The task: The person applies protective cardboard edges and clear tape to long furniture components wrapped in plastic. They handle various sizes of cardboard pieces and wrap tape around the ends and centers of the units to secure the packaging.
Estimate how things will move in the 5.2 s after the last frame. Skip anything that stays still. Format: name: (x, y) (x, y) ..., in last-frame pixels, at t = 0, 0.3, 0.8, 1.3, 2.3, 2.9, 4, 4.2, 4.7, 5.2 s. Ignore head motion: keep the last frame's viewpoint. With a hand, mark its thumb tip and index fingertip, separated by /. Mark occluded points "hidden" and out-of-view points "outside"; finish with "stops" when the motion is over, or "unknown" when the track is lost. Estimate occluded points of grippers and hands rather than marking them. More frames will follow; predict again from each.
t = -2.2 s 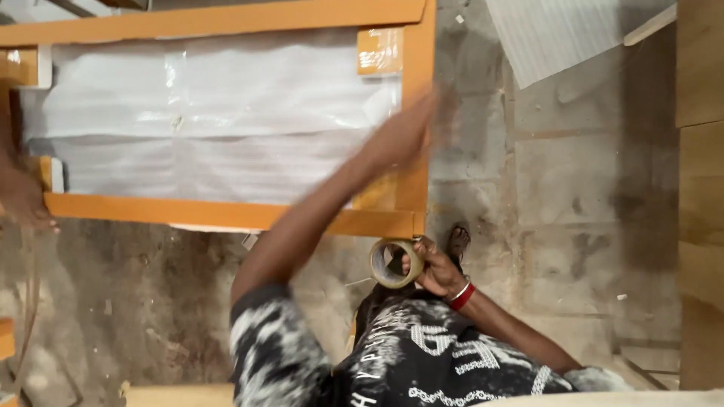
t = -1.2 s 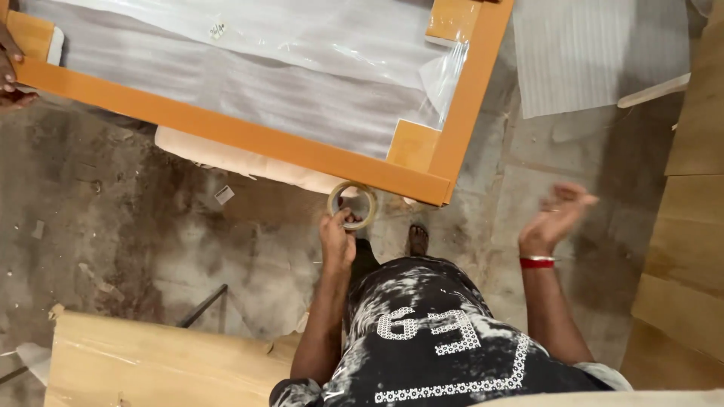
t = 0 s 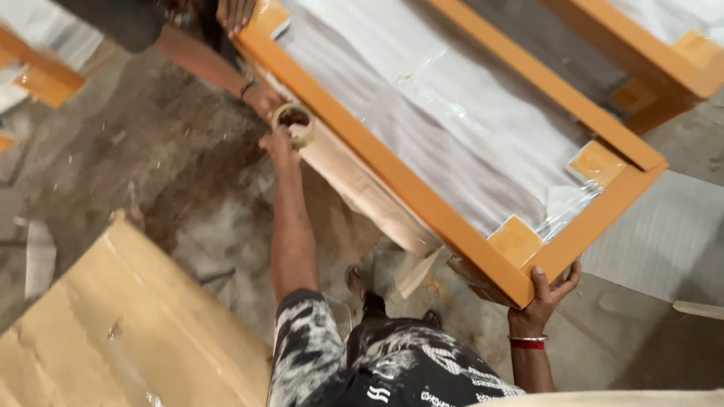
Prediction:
roll of clear tape: (293, 124) (274, 110) (264, 67) (264, 67) (264, 67) (264, 67) (264, 67) (264, 67) (264, 67) hidden
left hand: (286, 126)/(281, 129) (267, 112)/(256, 124) (465, 218)/(461, 195) (536, 263)/(540, 230) (540, 268)/(539, 218) (538, 269)/(542, 217) (535, 266)/(537, 215) (533, 263)/(535, 213) (528, 260)/(530, 212) (528, 262)/(531, 214)
right hand: (540, 269)/(577, 260) (536, 266)/(570, 257) (527, 260)/(557, 249) (549, 264)/(553, 245) (561, 264)/(552, 235) (547, 350)/(550, 329) (513, 349)/(505, 343) (513, 353)/(508, 348) (531, 373)/(524, 352) (529, 388)/(520, 364)

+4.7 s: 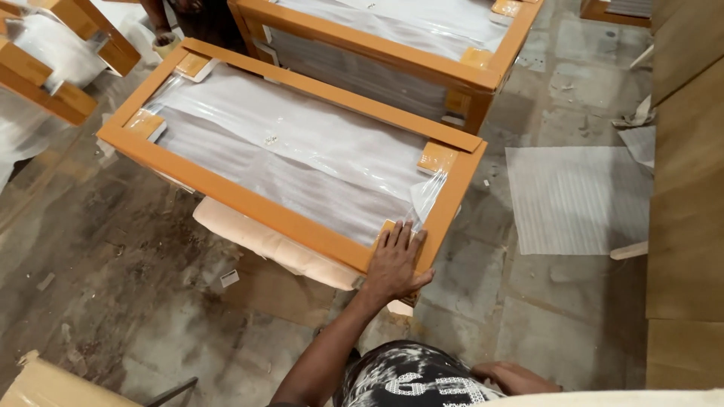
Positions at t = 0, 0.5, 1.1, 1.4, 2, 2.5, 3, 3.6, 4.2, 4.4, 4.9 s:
roll of clear tape: (165, 46) hidden hidden hidden hidden hidden hidden hidden hidden hidden (329, 95)
left hand: (433, 270)/(422, 229) (433, 272)/(423, 230) (432, 272)/(423, 229) (427, 272)/(420, 229) (428, 263)/(433, 214) (464, 208)/(456, 170) (465, 181)/(440, 140) (458, 180)/(432, 145) (467, 168)/(432, 147) (467, 169)/(433, 147) (471, 171)/(435, 153)
right hand: (483, 389)/(475, 372) (475, 401)/(469, 381) (486, 400)/(477, 378) outside/(487, 389) (500, 301)/(495, 283) (462, 155)/(462, 149) (459, 139)/(457, 145) (453, 125)/(450, 134) (419, 118)/(418, 129) (387, 107)/(384, 114) (329, 98)/(330, 107)

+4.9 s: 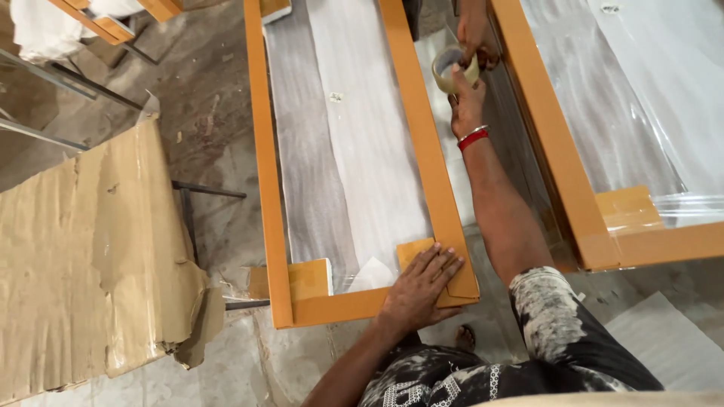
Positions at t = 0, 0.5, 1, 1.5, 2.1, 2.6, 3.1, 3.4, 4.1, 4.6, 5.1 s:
roll of clear tape: (455, 70) (472, 159) (487, 316) (434, 334) (430, 336) (390, 373) (467, 343) (423, 330) (341, 315) (346, 315) (459, 282)
left hand: (464, 315)/(459, 259) (461, 310)/(457, 255) (453, 309)/(450, 251) (455, 311)/(453, 255) (473, 329)/(468, 316) (470, 314)/(467, 304) (453, 319)/(443, 301) (407, 326)/(401, 316) (295, 291)/(305, 291) (303, 305)/(319, 282) (256, 276)/(240, 286)
right hand: (459, 70)/(470, 73) (497, 144)/(497, 141) (509, 290)/(509, 296) (456, 312)/(452, 317) (460, 335)/(450, 325) (423, 343)/(411, 335) (458, 352)/(452, 323) (420, 360)/(413, 290) (345, 330)/(332, 307) (347, 316)/(338, 293) (448, 274)/(450, 265)

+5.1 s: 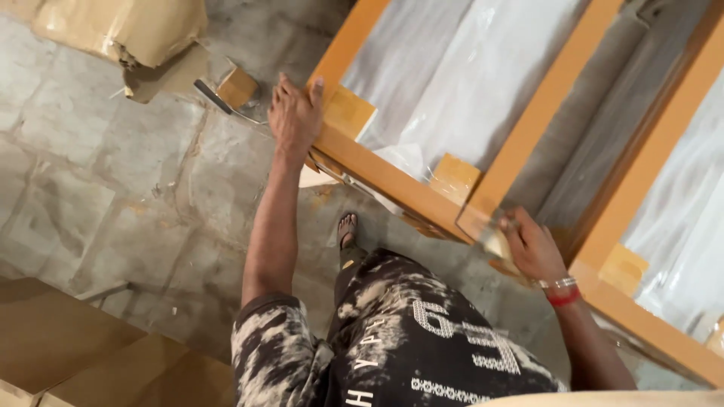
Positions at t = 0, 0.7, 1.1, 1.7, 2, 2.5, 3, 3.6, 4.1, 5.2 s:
roll of clear tape: (498, 235) (477, 226) (452, 215) (428, 228) (433, 237) (470, 282) (470, 287) (297, 249) (278, 193) outside
left hand: (319, 78)/(280, 73) (486, 239)/(471, 193) (447, 229)/(468, 195) (465, 230)/(460, 208) (449, 216)/(440, 209) (419, 222)/(431, 199) (414, 265)/(409, 257) (11, 316)/(72, 346) (109, 114)/(90, 91) (271, 21)/(292, 29)
right hand: (497, 223)/(499, 218) (490, 199)/(483, 204) (449, 215)/(450, 199) (436, 217)/(435, 202) (434, 218)/(429, 220) (460, 271)/(457, 274) (465, 290)/(459, 282) (289, 258)/(288, 255) (270, 197)/(267, 199) outside

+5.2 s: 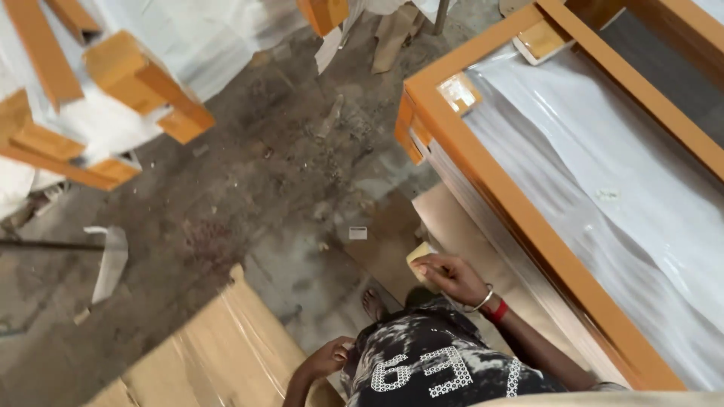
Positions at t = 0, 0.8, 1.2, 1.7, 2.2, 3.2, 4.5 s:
roll of clear tape: (424, 262) (378, 98) (406, 94) (461, 6) (445, 37) (343, 153) (368, 171)
left hand: (347, 361)/(357, 339) (384, 88)/(384, 87) outside (475, 85)/(468, 88) (463, 57)/(469, 83) outside/(519, 1) (353, 141)/(373, 154)
right hand: (425, 268)/(416, 260) (352, 113)/(412, 88) (394, 98)/(428, 90) outside (453, 34)/(465, 34) (358, 159)/(359, 165) (379, 170)/(397, 174)

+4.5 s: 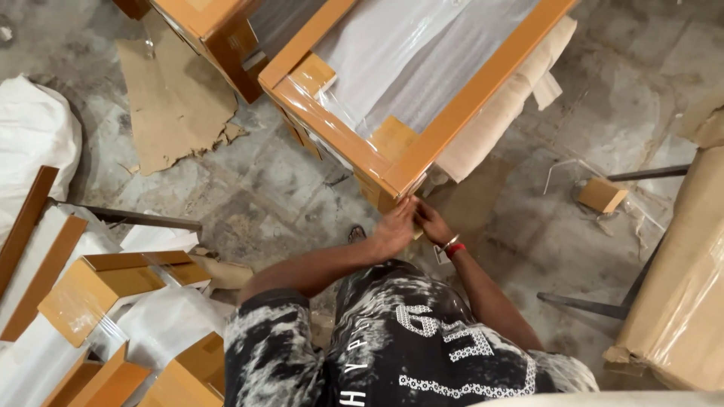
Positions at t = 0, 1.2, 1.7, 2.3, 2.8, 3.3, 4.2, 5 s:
roll of clear tape: (416, 230) (419, 256) (440, 276) (501, 263) (435, 136) (183, 117) (274, 40) (254, 37)
left hand: (400, 237)/(411, 214) (423, 236)/(421, 232) (426, 232)/(424, 227) (421, 262)/(424, 256) (334, 227)/(327, 228) (323, 218)/(320, 220) (260, 19)/(261, 20) (281, 91)/(279, 92)
right hand: (415, 217)/(415, 200) (422, 239)/(425, 234) (437, 268)/(438, 263) (511, 249)/(508, 240) (431, 155)/(432, 129) (223, 139)/(186, 151) (266, 55)/outside (249, 26)/(247, 23)

